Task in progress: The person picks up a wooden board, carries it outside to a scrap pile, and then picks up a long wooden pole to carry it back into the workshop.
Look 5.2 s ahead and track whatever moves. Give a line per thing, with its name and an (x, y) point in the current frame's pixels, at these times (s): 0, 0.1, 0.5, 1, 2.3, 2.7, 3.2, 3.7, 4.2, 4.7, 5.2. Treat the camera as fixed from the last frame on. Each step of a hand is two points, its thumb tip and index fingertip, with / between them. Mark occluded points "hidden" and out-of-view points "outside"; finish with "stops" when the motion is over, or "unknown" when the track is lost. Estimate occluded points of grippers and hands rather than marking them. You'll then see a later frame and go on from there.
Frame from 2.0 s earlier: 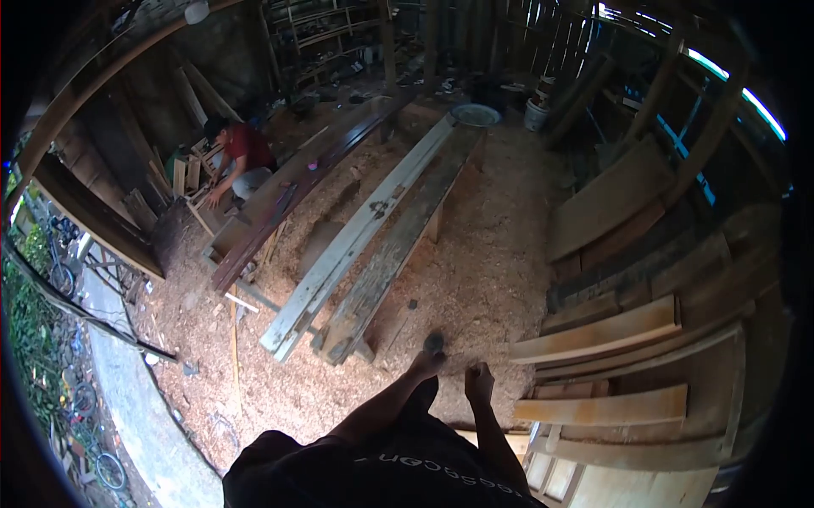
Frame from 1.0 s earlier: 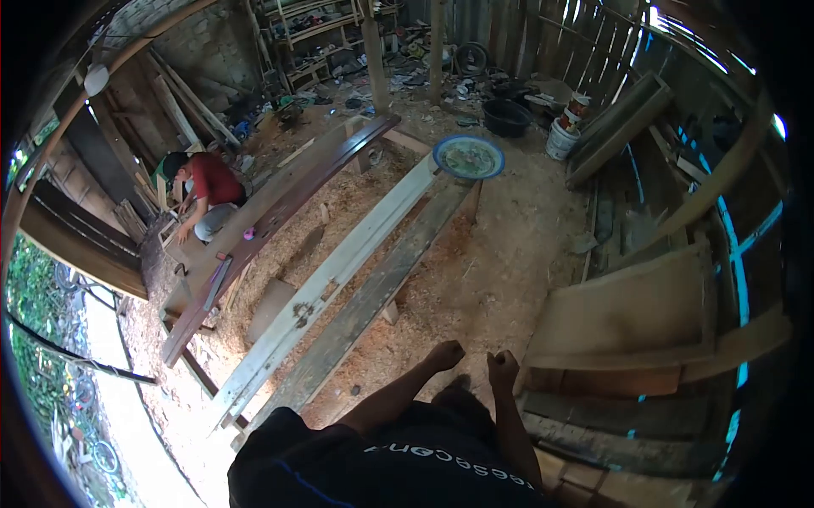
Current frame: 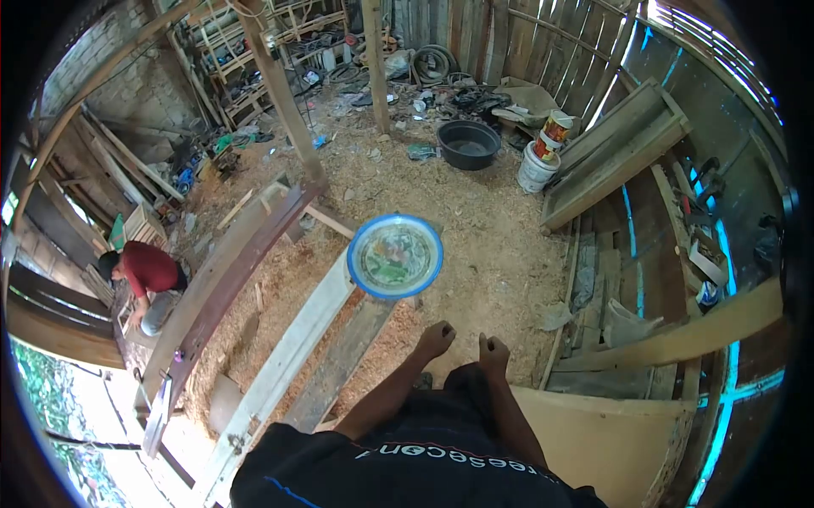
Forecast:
left hand: (454, 333)/(449, 331) (453, 319)/(448, 320) (471, 242)/(465, 242) (478, 179)/(473, 181) (392, 93)/(389, 97) (379, 89)/(377, 92) (351, 84)/(348, 87) (326, 85)/(324, 88) (287, 87)/(286, 90) (260, 101)/(260, 104) (231, 112)/(230, 115)
right hand: (482, 335)/(489, 349) (481, 319)/(487, 331) (495, 236)/(500, 239) (489, 175)/(495, 178) (396, 78)/(396, 79) (387, 74)/(389, 76) (354, 71)/(356, 73) (324, 73)/(326, 75) (284, 78)/(287, 79) (259, 93)/(261, 94) (231, 104)/(232, 104)

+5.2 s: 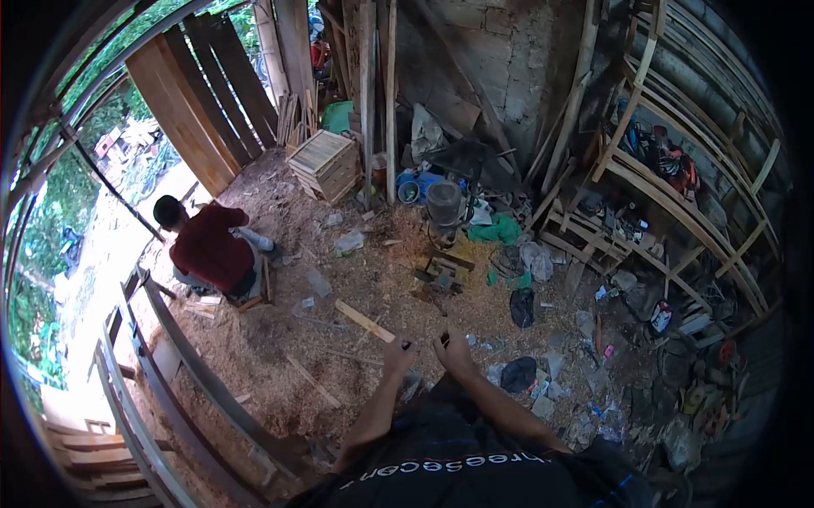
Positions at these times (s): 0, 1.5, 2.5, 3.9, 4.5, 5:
long pale wooden beam: (390, 99) (390, 99) (390, 99) (419, 37) (440, 28) (469, 36)
left hand: (415, 343)/(411, 342) (377, 180)/(376, 182) (376, 117)/(376, 119) (406, 73)/(399, 71) (419, 73)/(414, 70) (437, 79)/(437, 72)
right hand: (435, 337)/(442, 336) (387, 175)/(392, 177) (389, 120)/(394, 121) (398, 64)/(405, 63) (407, 54)/(424, 54) (431, 60)/(439, 62)

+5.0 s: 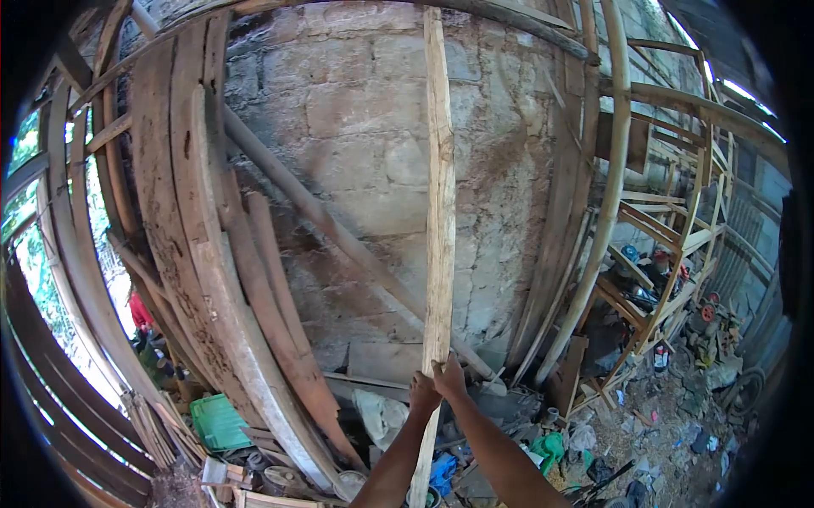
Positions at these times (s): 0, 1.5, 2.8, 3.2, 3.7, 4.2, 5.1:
long pale wooden beam: (440, 260) (529, 310) (588, 448) (609, 495) outside outside (693, 479)
left hand: (442, 383)/(428, 366) (490, 424)/(502, 410) outside/(645, 478) unknown
right hand: (433, 361)/(445, 356) (509, 404)/(527, 382) outside/(599, 503) outside unknown

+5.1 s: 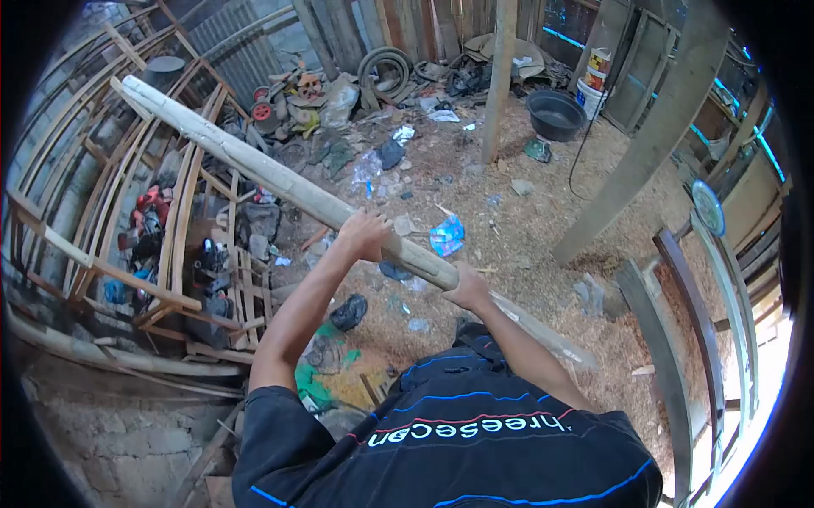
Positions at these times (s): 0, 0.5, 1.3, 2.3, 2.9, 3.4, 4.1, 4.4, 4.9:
long pale wooden beam: (388, 245) (358, 179) (370, 144) (508, 105) (562, 103) (602, 112) (646, 120) (662, 127) (681, 129)
left hand: (375, 253)/(382, 231) (343, 180)/(345, 163) (360, 146)/(357, 133) (496, 112)/(485, 107) (548, 104)/(539, 101) (591, 113)/(583, 108) (637, 117)/(630, 114) (653, 123)/(646, 121) (673, 122)/(668, 120)
right hand: (444, 291)/(454, 264) (409, 208)/(410, 182) (422, 154)/(416, 135) (535, 107)/(529, 97) (579, 106)/(574, 100) (616, 116)/(614, 111) (656, 128)/(654, 123) (669, 132)/(666, 130) (688, 137)/(686, 133)

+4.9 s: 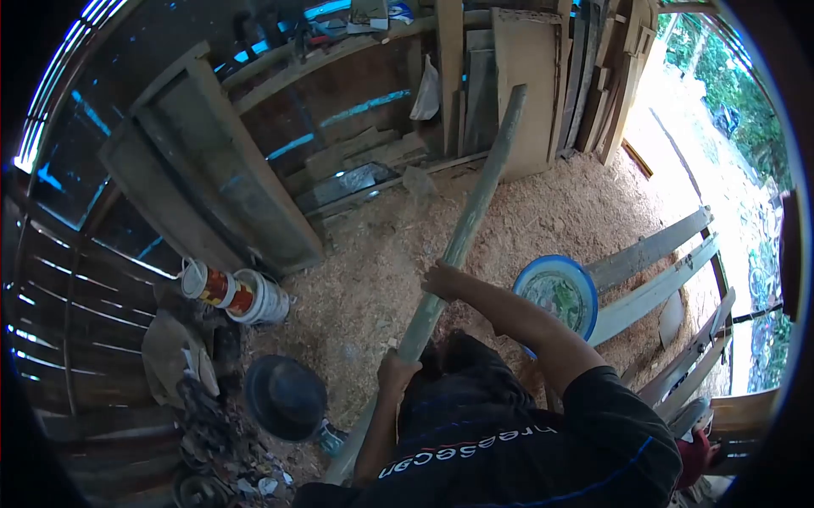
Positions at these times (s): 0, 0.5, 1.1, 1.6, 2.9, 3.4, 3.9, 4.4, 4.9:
long pale wooden beam: (425, 317) (467, 270) (486, 271) (495, 275) (530, 263) (551, 241) (571, 201) (607, 204) (642, 190)
left hand: (418, 365)/(399, 355) (446, 305)/(430, 289) (455, 287)/(450, 262) (471, 278)/(472, 256) (501, 252)/(515, 236) (529, 225)/(542, 213) (560, 193)/(568, 185) (601, 196)/(607, 190) (626, 174)/(631, 163)
right hand: (443, 291)/(430, 285) (500, 256)/(488, 238) (526, 276)/(527, 256) (538, 297)/(548, 284) (574, 317)/(580, 299) (586, 297)/(590, 278) (597, 250)/(608, 230) (634, 245)/(639, 231) (673, 243)/(675, 231)

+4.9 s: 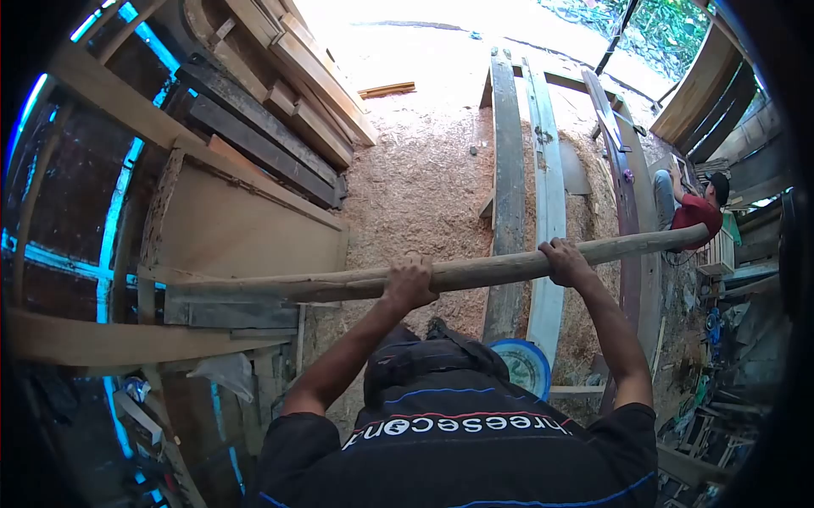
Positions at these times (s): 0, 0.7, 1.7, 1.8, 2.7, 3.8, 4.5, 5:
long pale wooden beam: (468, 273) (469, 179) (474, 69) (474, 62) (465, 25) outside outside outside
left hand: (436, 296)/(425, 265) (433, 187)/(427, 169) (443, 69)/(438, 60) (443, 61)/(439, 52) (447, 25)/(441, 24) outside outside outside
right hand: (553, 267)/(543, 249) (539, 193)/(529, 174) (521, 85)/(513, 72) (519, 76)/(512, 64) (497, 27)/(490, 24) outside outside outside

